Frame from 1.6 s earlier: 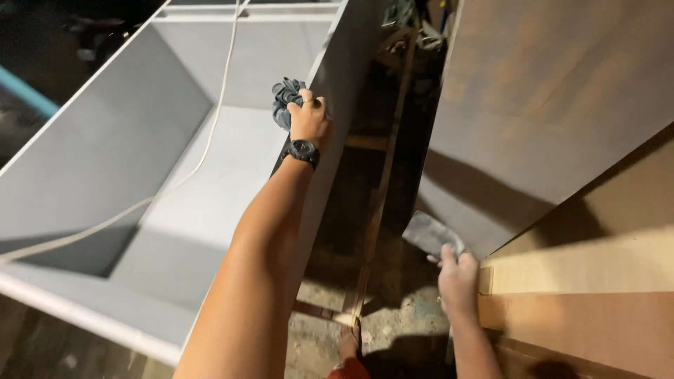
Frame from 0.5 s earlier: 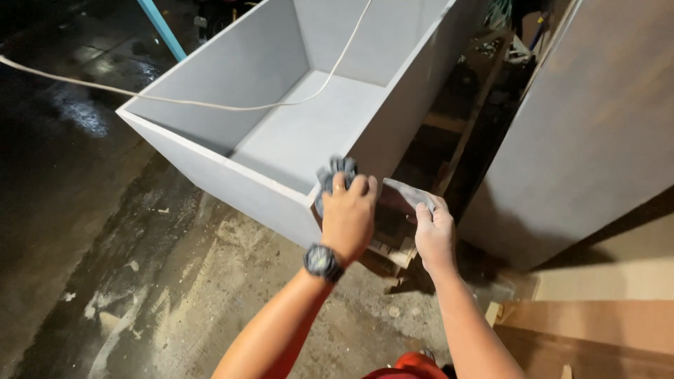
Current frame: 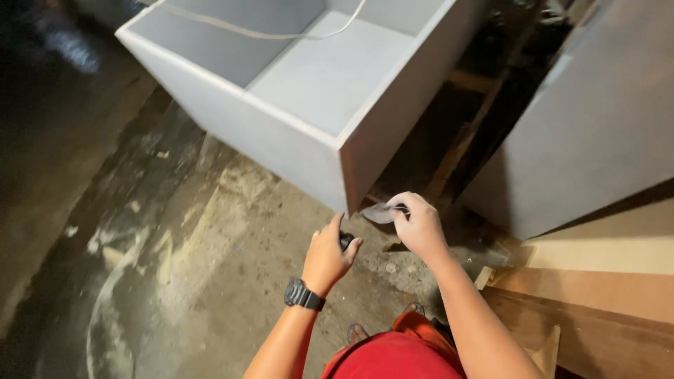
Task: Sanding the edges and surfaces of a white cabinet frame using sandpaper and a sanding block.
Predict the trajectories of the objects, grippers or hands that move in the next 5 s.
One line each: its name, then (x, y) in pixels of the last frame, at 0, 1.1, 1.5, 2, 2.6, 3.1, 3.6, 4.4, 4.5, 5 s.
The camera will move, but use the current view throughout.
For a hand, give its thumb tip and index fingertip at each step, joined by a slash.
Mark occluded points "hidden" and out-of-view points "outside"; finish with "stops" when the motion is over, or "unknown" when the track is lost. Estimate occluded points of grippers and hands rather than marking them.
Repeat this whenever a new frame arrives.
dark gray cloth rag: (345, 241) (273, 287) (290, 275) (486, 214) (435, 181) (457, 195) (451, 214) (478, 130) (433, 191) (478, 220)
folded sandpaper piece: (381, 213) (238, 275) (252, 274) (372, 242) (358, 242) (406, 236) (442, 220) (373, 248) (369, 269) (388, 246)
left hand: (360, 241)/(342, 212) (246, 277)/(256, 279) (263, 272)/(277, 275) (375, 247)/(376, 256) (359, 248)/(367, 258) (401, 241)/(397, 252) (442, 227)/(432, 240) (371, 256)/(371, 265) (367, 265)/(371, 267) (384, 254)/(374, 263)
right hand: (395, 212)/(389, 204) (285, 285)/(269, 273) (289, 288)/(299, 260) (500, 228)/(511, 220) (450, 202)/(457, 204) (468, 187)/(470, 193) (443, 234)/(444, 229) (484, 176)/(498, 164) (447, 201)/(450, 203) (485, 216)/(485, 215)

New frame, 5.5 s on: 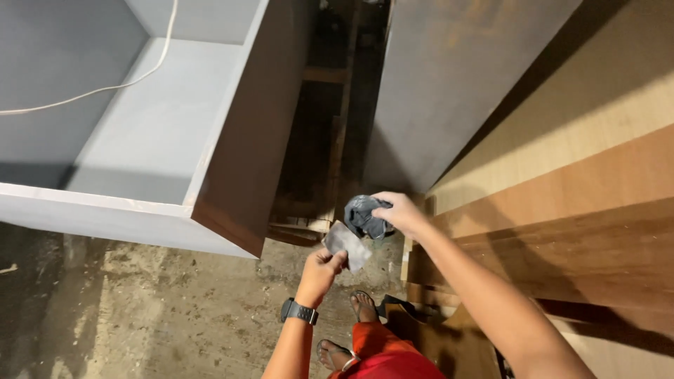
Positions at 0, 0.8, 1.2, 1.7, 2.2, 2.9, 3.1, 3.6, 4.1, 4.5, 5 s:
dark gray cloth rag: (368, 216) (344, 220) (341, 236) (337, 256) (354, 328) (451, 299) (393, 290) (308, 276) (432, 239) (334, 266) (453, 281)
folded sandpaper piece: (348, 245) (281, 297) (285, 288) (264, 317) (252, 352) (267, 327) (265, 318) (277, 306) (277, 300) (281, 302) (306, 299)
left hand: (344, 254)/(346, 261) (280, 307)/(285, 316) (284, 294)/(286, 295) (260, 322)/(261, 321) (249, 355)/(241, 363) (264, 331)/(259, 343) (262, 323)/(261, 334) (275, 310)/(273, 328) (275, 303)/(275, 322) (278, 303)/(274, 321) (301, 303)/(292, 317)
right hand: (372, 208)/(371, 190) (343, 224)/(343, 215) (338, 224)/(350, 217) (342, 258)/(357, 261) (367, 328)/(373, 327) (457, 316)/(479, 317) (594, 324)/(586, 322) (323, 280)/(321, 277) (393, 265)/(416, 251) (333, 273)/(342, 266) (444, 286)/(440, 287)

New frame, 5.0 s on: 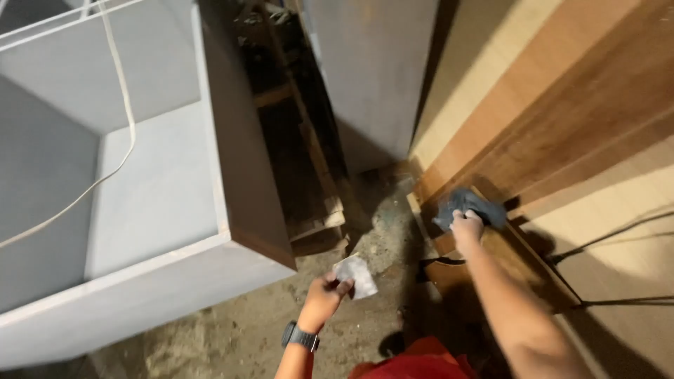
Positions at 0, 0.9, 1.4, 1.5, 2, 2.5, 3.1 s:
dark gray cloth rag: (469, 208) (376, 248) (357, 205) (350, 190) (257, 243) (261, 235) (239, 87)
folded sandpaper piece: (356, 277) (362, 255) (338, 247) (307, 245) (175, 224) (181, 193) (177, 201)
left hand: (354, 283)/(353, 298) (361, 260)/(360, 265) (341, 254)/(338, 249) (307, 255)/(307, 256) (189, 238)/(194, 232) (182, 210)/(190, 204) (179, 213)/(189, 212)
right hand: (463, 217)/(461, 219) (396, 226)/(397, 217) (355, 202)/(356, 191) (349, 195)/(353, 180) (268, 255)/(258, 229) (264, 222)/(261, 211) (248, 79)/(246, 81)

